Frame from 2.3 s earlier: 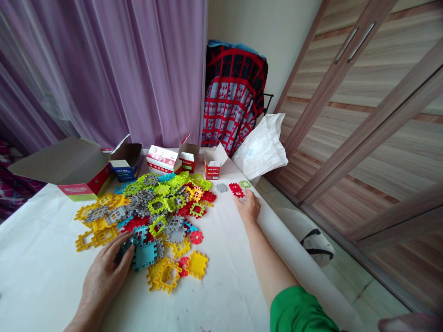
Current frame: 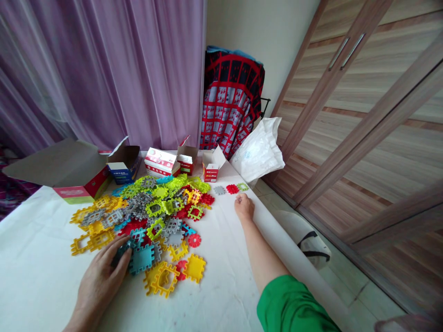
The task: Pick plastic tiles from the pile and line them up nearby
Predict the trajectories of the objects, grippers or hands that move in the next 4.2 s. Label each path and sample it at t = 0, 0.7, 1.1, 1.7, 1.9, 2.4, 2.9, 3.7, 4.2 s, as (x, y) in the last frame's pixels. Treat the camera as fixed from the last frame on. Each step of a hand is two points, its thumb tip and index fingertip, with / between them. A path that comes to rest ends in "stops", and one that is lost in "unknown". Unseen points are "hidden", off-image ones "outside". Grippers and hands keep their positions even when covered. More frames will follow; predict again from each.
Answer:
gray patterned tile: (172, 227) (172, 227) (172, 227) (172, 227) (172, 227) (172, 227) (172, 227) (195, 238) (223, 233)
left hand: (129, 250)/(129, 238) (130, 250)/(131, 238) (132, 250)/(132, 238) (144, 248)/(141, 234) (139, 250)/(136, 236) (139, 252)/(137, 239) (138, 252)/(138, 239) (143, 255)/(147, 245) (139, 255)/(145, 244)
right hand: (239, 201)/(236, 198) (220, 226)/(211, 220) (220, 225)/(213, 221) (222, 224)/(215, 221) (222, 224)/(215, 221) (198, 226)/(193, 223) (178, 229)/(174, 228) (196, 228)/(190, 227) (223, 222)/(227, 220)

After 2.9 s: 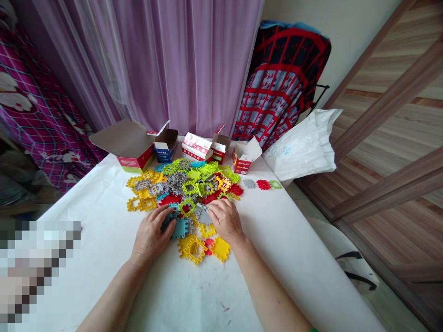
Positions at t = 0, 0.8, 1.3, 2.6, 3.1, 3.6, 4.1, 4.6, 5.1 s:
gray patterned tile: (201, 211) (222, 221) (248, 224) (259, 212) (254, 188) (266, 187) (282, 195) stops
left hand: (174, 220)/(174, 209) (179, 223)/(182, 216) (175, 222)/(179, 214) (176, 222)/(179, 215) (171, 221)/(174, 211) (171, 221)/(173, 211) (170, 221)/(172, 211) (168, 220)/(169, 211) (165, 216)/(165, 209)
right hand: (208, 209)/(204, 207) (224, 212)/(219, 210) (250, 213)/(254, 213) (258, 219)/(264, 214) (251, 191)/(258, 189) (261, 191)/(269, 190) (278, 198)/(287, 199) (279, 197)/(287, 198) (283, 200)/(288, 197)

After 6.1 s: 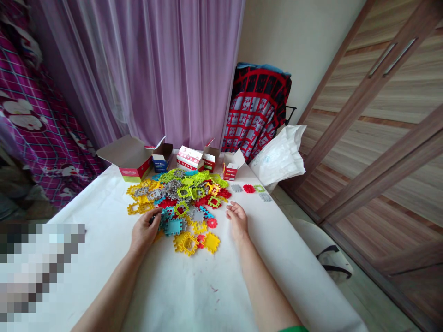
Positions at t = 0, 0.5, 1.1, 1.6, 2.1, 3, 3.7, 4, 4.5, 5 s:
solid lime green tile: hidden hidden hidden hidden (197, 191) (233, 211) (236, 211) (242, 208) (241, 208) (254, 197)
left hand: (160, 213)/(162, 210) (161, 215)/(161, 211) (164, 216)/(161, 212) (172, 223)/(169, 211) (172, 221)/(171, 213) (171, 220)/(170, 213) (167, 220)/(165, 212) stops
right hand: (227, 209)/(230, 203) (228, 211)/(231, 204) (234, 208)/(233, 207) (234, 209)/(233, 209) (196, 198)/(199, 194) (239, 211)/(240, 209) (236, 221)/(232, 209) (238, 213)/(244, 207) (243, 216)/(245, 209) (254, 202)/(260, 197)

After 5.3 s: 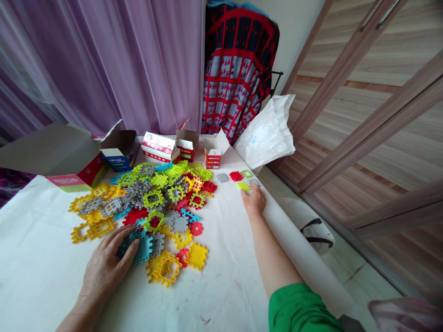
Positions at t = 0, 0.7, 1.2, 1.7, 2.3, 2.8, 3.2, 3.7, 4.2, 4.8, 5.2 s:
solid gray tile: (179, 224) (179, 224) (195, 215) (218, 214) (225, 202) (223, 178) stops
right hand: (243, 191)/(249, 186) (202, 213)/(199, 211) (196, 214)/(194, 210) (225, 210)/(224, 204) (222, 207)/(226, 196) (219, 178)/(226, 174) (220, 176)/(227, 174) (220, 198)/(217, 198) (215, 202)/(213, 201) (202, 207)/(203, 200) (197, 208)/(202, 194)

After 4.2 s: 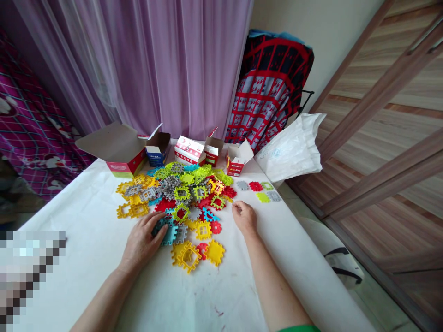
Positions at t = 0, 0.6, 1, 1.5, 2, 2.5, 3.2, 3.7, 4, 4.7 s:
lime green frame tile: (217, 203) (217, 203) (217, 203) (221, 203) (236, 211) (236, 212) (264, 193) (270, 185) stops
right hand: (233, 206)/(231, 206) (221, 209)/(222, 202) (216, 209)/(222, 197) (216, 209)/(222, 198) (243, 218)/(236, 201) (235, 220)/(241, 212) (262, 198)/(269, 195) (269, 187)/(274, 186) (266, 188)/(271, 187) (269, 185)/(272, 185)

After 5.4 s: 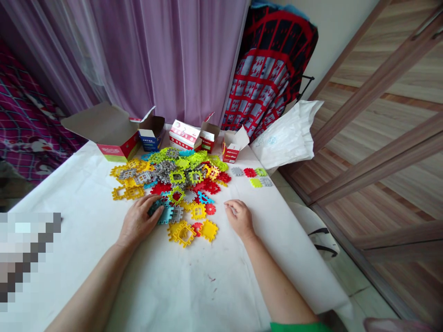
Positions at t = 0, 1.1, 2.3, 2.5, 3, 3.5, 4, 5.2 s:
solid yellow tile: (209, 231) (215, 219) (244, 191) (246, 185) stops
yellow window tile: (198, 211) (198, 211) (198, 211) (198, 211) (198, 211) (198, 211) (198, 211) (224, 199)
right hand: (227, 206)/(223, 205) (224, 219)/(215, 221) (243, 196)/(252, 187) (244, 190)/(253, 182) (243, 187)/(251, 181) (238, 189)/(237, 187) (200, 221)/(198, 209) (234, 201)/(234, 203)

